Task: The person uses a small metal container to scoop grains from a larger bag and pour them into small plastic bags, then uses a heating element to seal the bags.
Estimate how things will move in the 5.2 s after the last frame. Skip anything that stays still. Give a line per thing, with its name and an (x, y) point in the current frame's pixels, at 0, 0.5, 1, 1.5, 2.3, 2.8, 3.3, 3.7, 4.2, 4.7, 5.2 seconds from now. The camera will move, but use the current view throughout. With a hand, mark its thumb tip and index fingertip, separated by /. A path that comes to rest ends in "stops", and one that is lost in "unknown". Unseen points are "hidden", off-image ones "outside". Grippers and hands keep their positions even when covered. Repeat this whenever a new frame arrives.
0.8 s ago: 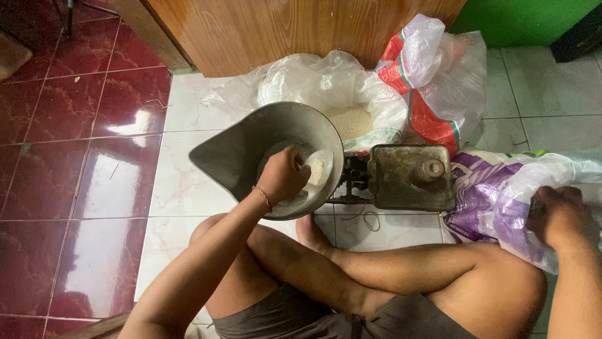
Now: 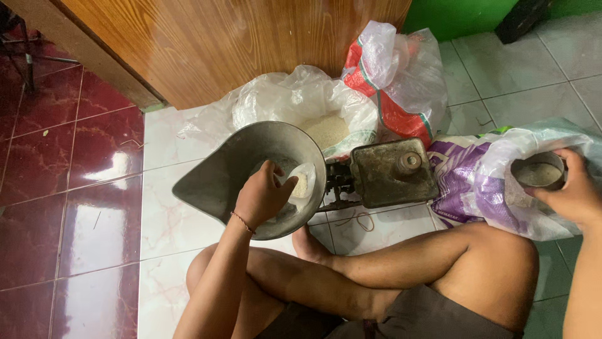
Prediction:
small metal can: (540, 173) (519, 159) (335, 147) (307, 154) (479, 140) (529, 179) (507, 175) (524, 173) (526, 166) (338, 158) (302, 156)
left hand: (296, 179)/(282, 180) (296, 181)/(285, 177) (287, 183)/(285, 185) (287, 180)/(285, 184) (297, 183)/(285, 177) (300, 181)/(288, 176) (289, 166)/(277, 187) (289, 165)/(277, 189) (300, 179)/(287, 176) (293, 181)/(285, 175) (288, 182)/(283, 181)
right hand: (527, 191)/(553, 154) (493, 182)/(525, 149) (340, 168)/(320, 138) (326, 168)/(286, 157) (459, 161)/(491, 129) (518, 198)/(531, 166) (504, 186)/(515, 168) (520, 192)/(527, 157) (522, 194)/(536, 142) (353, 174)/(334, 141) (325, 167)/(286, 157)

